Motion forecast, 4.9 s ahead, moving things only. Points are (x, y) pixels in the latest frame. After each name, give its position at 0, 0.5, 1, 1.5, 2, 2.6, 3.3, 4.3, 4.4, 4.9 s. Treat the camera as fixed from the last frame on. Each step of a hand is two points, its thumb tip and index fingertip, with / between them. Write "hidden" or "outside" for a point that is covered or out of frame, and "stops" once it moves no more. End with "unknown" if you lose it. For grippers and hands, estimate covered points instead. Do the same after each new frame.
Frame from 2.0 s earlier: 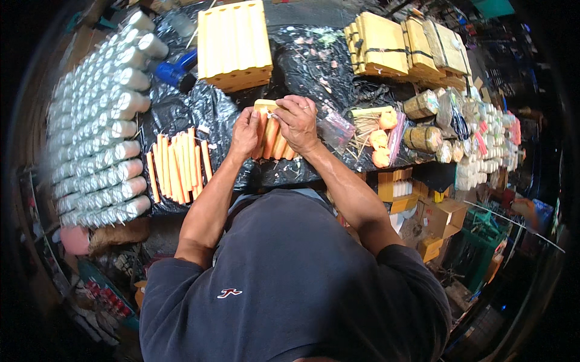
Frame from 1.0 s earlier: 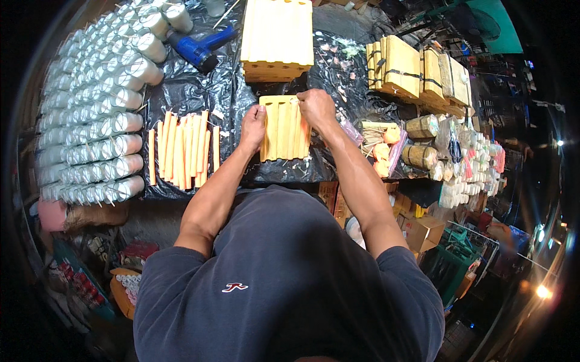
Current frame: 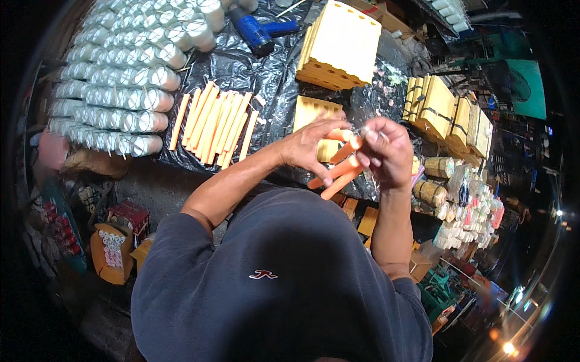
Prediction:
yellow grooved mold half: (315, 118) (315, 118) (315, 118) (315, 118) (315, 118) (323, 134) (352, 160) (338, 144) (338, 146) (346, 154)
bunch of orange candles: (343, 163) (257, 137) (196, 137) (187, 110) (193, 108) (197, 115) (197, 115) hidden hidden hidden
metal scraper blade: (372, 156) (372, 156) (372, 156) (372, 156) (372, 156) (372, 156) (372, 156) (322, 186) (322, 184) (355, 175)
left hand: (327, 184)/(349, 129) (274, 152)/(269, 125) (203, 151)/(205, 120) (181, 124)/(179, 111) (189, 116)/(180, 101) (304, 135)/(299, 129) (297, 135)/(303, 131) (303, 142)/(306, 137) (303, 143)/(306, 138) (300, 154)/(304, 144)
right hand: (368, 132)/(363, 133) (277, 125)/(297, 101) (196, 122)/(190, 112) (300, 133)/(306, 126) (305, 176)/(309, 164) (323, 144)/(331, 142) (333, 182)/(341, 168) (321, 205)/(326, 181) (319, 202)/(325, 180) (351, 166)/(356, 163)

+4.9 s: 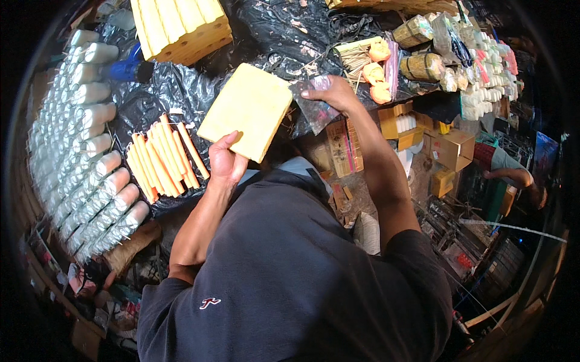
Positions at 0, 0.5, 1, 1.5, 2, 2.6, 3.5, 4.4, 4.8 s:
yellow grooved mold half: (246, 111) (248, 105) (246, 106) (249, 102) (243, 112) (247, 130) (246, 132) (246, 132) (240, 135)
metal scraper blade: (314, 103) (296, 125) (296, 107) (278, 99) (273, 120) (292, 114) (287, 111) (277, 114) (254, 100)
left hand: (234, 131)/(237, 115) (238, 111)/(240, 99) (240, 118)/(239, 102) (239, 129)/(235, 106) (232, 143)/(230, 117) (246, 161)/(246, 141) (250, 162)/(248, 142) (252, 163)/(250, 142) (253, 154)/(248, 138)
right hand: (305, 96)/(312, 88) (276, 124)/(277, 109) (295, 116)/(305, 103) (285, 114)/(280, 90) (280, 127)/(270, 108) (291, 123)/(289, 115) (285, 120)/(286, 115) (279, 123)/(279, 114) (252, 110)/(253, 103)

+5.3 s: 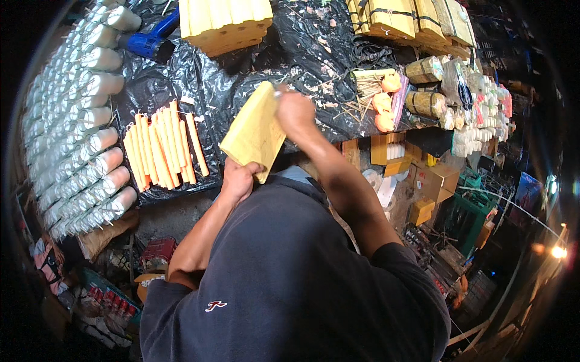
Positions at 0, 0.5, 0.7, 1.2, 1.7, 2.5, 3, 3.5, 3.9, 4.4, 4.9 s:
yellow grooved mold half: (255, 131) (260, 120) (243, 133) (213, 133) (241, 134) (243, 115) (240, 121) (235, 124) (231, 112) outside outside
metal scraper blade: (279, 92) (299, 84) (334, 94) (303, 153) (291, 94) (282, 101) (287, 97) (331, 75) stops
left hand: (259, 166)/(259, 144) (246, 164)/(246, 133) (220, 169)/(217, 139) (194, 165)/(204, 128) (208, 164)/(218, 129) (232, 146)/(230, 123) (230, 150)/(229, 130) (211, 157)/(212, 125) (205, 116)/(226, 77) outside outside
right hand: (284, 103)/(282, 90) (304, 93)/(304, 83) (337, 105)/(333, 87) (311, 179)/(304, 156) (304, 109)/(288, 82) (283, 120)/(280, 97) (288, 113)/(285, 84) (278, 94)/(290, 74) (263, 99)/(258, 77) outside outside

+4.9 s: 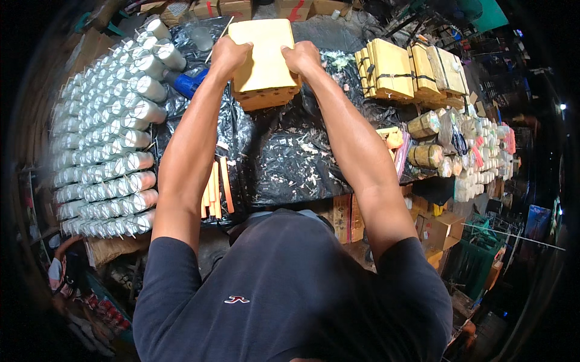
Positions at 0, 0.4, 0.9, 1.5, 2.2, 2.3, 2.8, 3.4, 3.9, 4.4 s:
yellow grooved mold half: (263, 54) (260, 58) (247, 58) (246, 58) (267, 61) stops
metal scraper blade: (343, 135) (343, 135) (343, 135) (343, 135) (343, 135) (343, 135) (343, 135) (343, 135) (337, 135) (351, 156)
yellow grooved mold half: (392, 69) (392, 69) (389, 67) (400, 79) (307, 155) (302, 156) (292, 158) (310, 167) (310, 162) (313, 158)
yellow grooved mold half: hidden hidden (381, 78) (387, 86) (305, 145) (301, 145) (292, 147) (305, 157) (300, 155) (308, 151)
black rubber strap: (393, 76) (393, 76) (390, 75) (402, 86) (302, 162) (292, 161) (281, 159) hidden hidden hidden
left hand: (251, 44)/(241, 43) (246, 45)/(241, 43) (235, 46)/(228, 43) (233, 48)/(224, 46) (289, 153)/(283, 131) (275, 143)/(276, 134) (273, 133)/(272, 139) (288, 149)/(284, 139) (291, 150)/(279, 135) (299, 143)/(285, 128)
right hand: (280, 49)/(294, 54) (298, 49)/(304, 55) (388, 79)/(384, 80) (395, 88)/(399, 88) (314, 164)/(324, 150) (310, 165)/(320, 150) (298, 169)/(311, 148) (338, 131)/(325, 144) (335, 145)/(348, 140) (348, 160)/(353, 152)

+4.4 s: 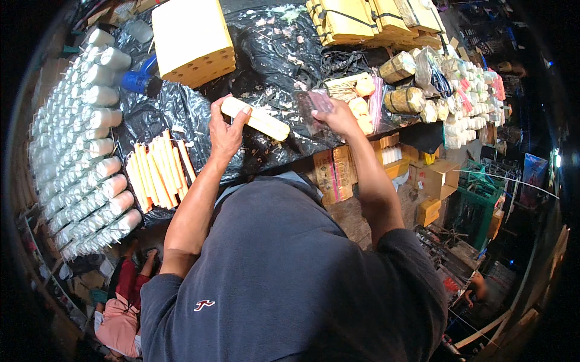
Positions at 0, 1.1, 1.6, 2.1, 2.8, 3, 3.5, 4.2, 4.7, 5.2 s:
metal scraper blade: (314, 110) (305, 143) (305, 144) (312, 133) (312, 120) stops
yellow grooved mold half: (255, 122) (253, 121) (253, 121) (252, 123) (251, 127) (248, 130) (223, 150) (232, 125) (228, 138) (227, 137)
yellow grooved mold half: (258, 115) (256, 113) (257, 112) (259, 111) (261, 103) (269, 93) (272, 93) (276, 89) stops
bunch of orange candles: hidden hidden hidden hidden (262, 109) (266, 96) (270, 93) stops
left hand: (246, 108)/(230, 96) (247, 105)/(230, 95) (247, 105)/(230, 94) (244, 108)/(230, 94) (244, 111)/(226, 91) (239, 120)/(223, 106) (210, 162)/(209, 141) (183, 131)/(214, 121) (191, 138)/(206, 117) (185, 146)/(201, 120)
right hand: (312, 115)/(317, 106) (308, 146)/(314, 141) (306, 147)/(311, 142) (309, 131)/(318, 123) (278, 102)/(271, 90) (287, 82)/(288, 72) (294, 81)/(298, 74) (262, 141)/(256, 125) (306, 130)/(313, 111) (299, 111)/(309, 94)

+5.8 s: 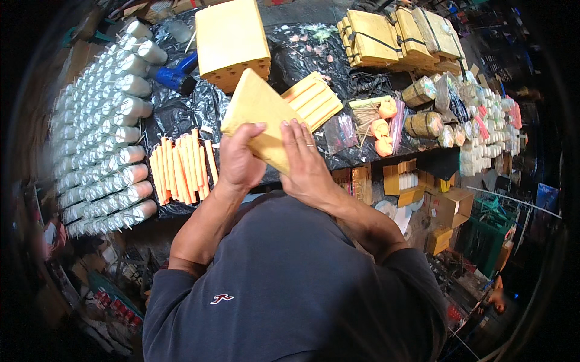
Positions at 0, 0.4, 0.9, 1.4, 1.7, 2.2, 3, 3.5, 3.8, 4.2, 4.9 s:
yellow grooved mold half: (261, 118) (274, 67) (228, 35) (232, 42) stops
yellow grooved mold half: (313, 101) (313, 101) (313, 101) (313, 101) (317, 102) (309, 105) (308, 105) (304, 102) stops
bunch of orange candles: (312, 100) (312, 100) (312, 100) (312, 100) (325, 99) (331, 90) (329, 104) (320, 95) (265, 116) (160, 159) (167, 157)
left hand: (260, 126)/(266, 106) (235, 79)/(234, 83) (203, 40)/(190, 49) (281, 122)/(272, 109) (303, 113)/(293, 97) (298, 104)/(292, 95) (308, 120)/(297, 111) (318, 119)/(304, 106) (298, 142)/(289, 119) (171, 171)/(160, 165) (179, 170)/(162, 163)
right hand: (282, 170)/(287, 123) (295, 77)/(294, 58) (254, 24)/(255, 23) (340, 93)/(341, 92) (324, 83)/(327, 84) (321, 77)/(318, 80) (336, 103)/(335, 103) (346, 92)/(344, 94) (315, 94)/(304, 92) (278, 135)/(274, 137) (333, 97)/(341, 93)

